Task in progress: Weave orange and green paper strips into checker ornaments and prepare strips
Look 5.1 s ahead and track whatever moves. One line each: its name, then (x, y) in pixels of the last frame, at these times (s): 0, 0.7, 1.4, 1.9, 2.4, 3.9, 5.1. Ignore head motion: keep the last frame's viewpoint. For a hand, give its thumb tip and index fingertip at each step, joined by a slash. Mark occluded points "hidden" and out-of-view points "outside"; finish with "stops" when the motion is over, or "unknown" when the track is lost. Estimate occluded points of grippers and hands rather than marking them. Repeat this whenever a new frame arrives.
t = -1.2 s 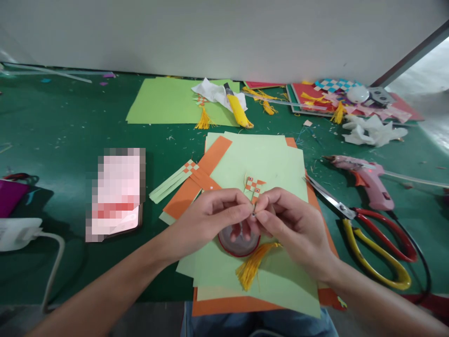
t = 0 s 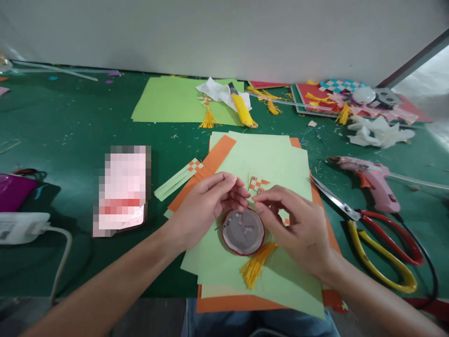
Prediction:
thin green thread: (248, 192) hidden hidden (290, 177) (290, 188) (294, 187) (299, 189)
small white bead: hidden hidden (291, 174) (290, 176) (292, 188) (296, 186) hidden
left hand: (237, 176)/(244, 190) (221, 168)/(226, 176) (294, 192)/(290, 192) (293, 180)/(288, 189) (293, 186)/(285, 197) (294, 189)/(287, 198) unknown
right hand: (260, 205)/(254, 204) (226, 232)/(220, 241) (298, 172)/(299, 181) (299, 178)/(293, 188) (299, 185)/(293, 190) (305, 188)/(302, 191) (309, 190)/(306, 195)

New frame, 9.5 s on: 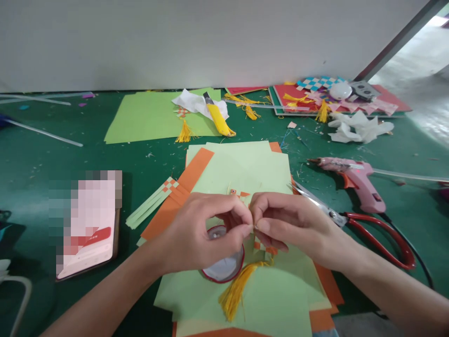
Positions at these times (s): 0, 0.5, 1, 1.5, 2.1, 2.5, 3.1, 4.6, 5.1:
thin green thread: (253, 227) (255, 220) (254, 213) (254, 215) (254, 214) stops
left hand: (245, 228)/(248, 236) (244, 223)/(251, 224) (246, 216)/(248, 219) (246, 216)/(251, 221) (243, 218)/(251, 220) (242, 216)/(250, 220) (246, 215)/(252, 221) (247, 219)/(254, 226) (243, 218)/(250, 224)
right hand: (255, 221)/(261, 234) (253, 214)/(259, 231) (256, 206)/(259, 220) (258, 208)/(259, 220) (256, 208)/(259, 220) (256, 208)/(258, 220) (256, 208)/(259, 220) (254, 211)/(258, 222) (252, 208)/(258, 224)

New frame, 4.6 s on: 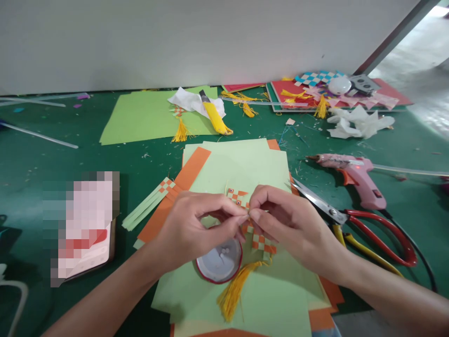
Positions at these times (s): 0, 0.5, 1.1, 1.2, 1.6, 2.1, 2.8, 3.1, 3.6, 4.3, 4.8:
thin green thread: (248, 214) (247, 213) (250, 213) (250, 213) (249, 213) (250, 215) (250, 216) (249, 216) (249, 218) (248, 213) (246, 205)
left hand: (242, 220)/(249, 226) (238, 219)/(246, 225) (249, 218)/(244, 217) (249, 218)/(243, 217) (246, 219)/(242, 223) (245, 221)/(240, 226) (246, 220)/(239, 227) (244, 223)/(238, 227) (243, 225)/(242, 227) (241, 218)/(242, 223) (237, 211)/(244, 208)
right hand: (250, 211)/(254, 222) (248, 208)/(254, 224) (251, 207)/(253, 223) (252, 209)/(254, 222) (251, 207)/(254, 222) (251, 209)/(256, 224) (252, 210)/(257, 225) (251, 208)/(255, 223) (251, 210)/(256, 225) (249, 207)/(253, 222) (250, 200)/(253, 213)

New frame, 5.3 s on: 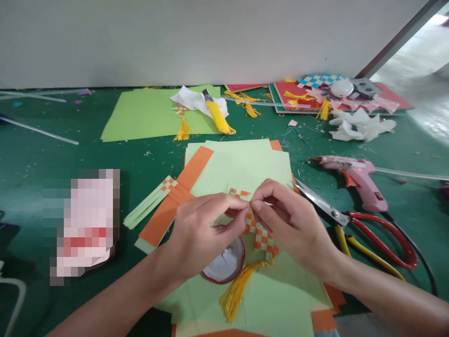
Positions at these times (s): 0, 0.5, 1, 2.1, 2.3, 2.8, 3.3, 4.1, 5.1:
thin green thread: (250, 204) (248, 205) (248, 204) (248, 203) (247, 203) (246, 204) (247, 203) (243, 201) (241, 204)
left hand: (240, 209)/(248, 213) (240, 209)/(246, 214) (238, 209)/(247, 210) (238, 211)/(245, 213) (238, 212)/(244, 217) (238, 211)/(242, 215) (238, 211)/(244, 216) (233, 205)/(236, 208) (235, 209)/(239, 211)
right hand: (254, 201)/(256, 213) (252, 205)/(253, 215) (252, 200)/(253, 212) (252, 201)/(252, 210) (252, 203)/(253, 213) (249, 202)/(249, 213) (249, 202)/(251, 212) (253, 203)/(254, 214) (258, 219)/(258, 226)

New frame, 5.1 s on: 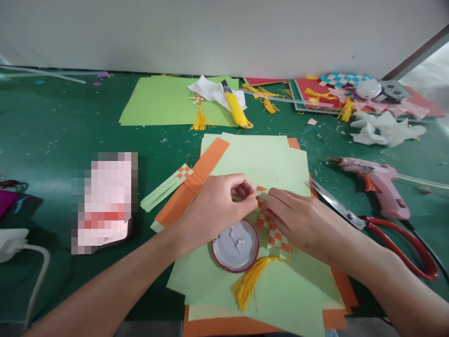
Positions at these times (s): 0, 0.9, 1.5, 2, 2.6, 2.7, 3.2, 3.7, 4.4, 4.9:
thin green thread: (257, 197) (257, 196) (244, 187) (242, 184) (243, 188) (244, 188) (266, 187) (272, 191) stops
small white bead: hidden hidden hidden hidden hidden hidden (284, 177) (274, 187) (275, 190) (276, 190)
left hand: (253, 200)/(257, 202) (253, 197)/(255, 201) (239, 181)/(239, 182) (230, 178)/(232, 180) (233, 175)/(238, 172) (233, 175)/(238, 173) (266, 185)/(268, 193) (274, 193)/(275, 203) (274, 193)/(277, 200) (274, 192)/(278, 199)
right hand: (273, 213)/(272, 220) (276, 216)/(272, 224) (287, 201)/(280, 204) (248, 234)/(244, 240) (240, 229)/(238, 237) (238, 229)/(236, 237) (293, 176)/(291, 182) (286, 192)/(275, 193) (286, 195)/(276, 198) (287, 193)/(280, 197)

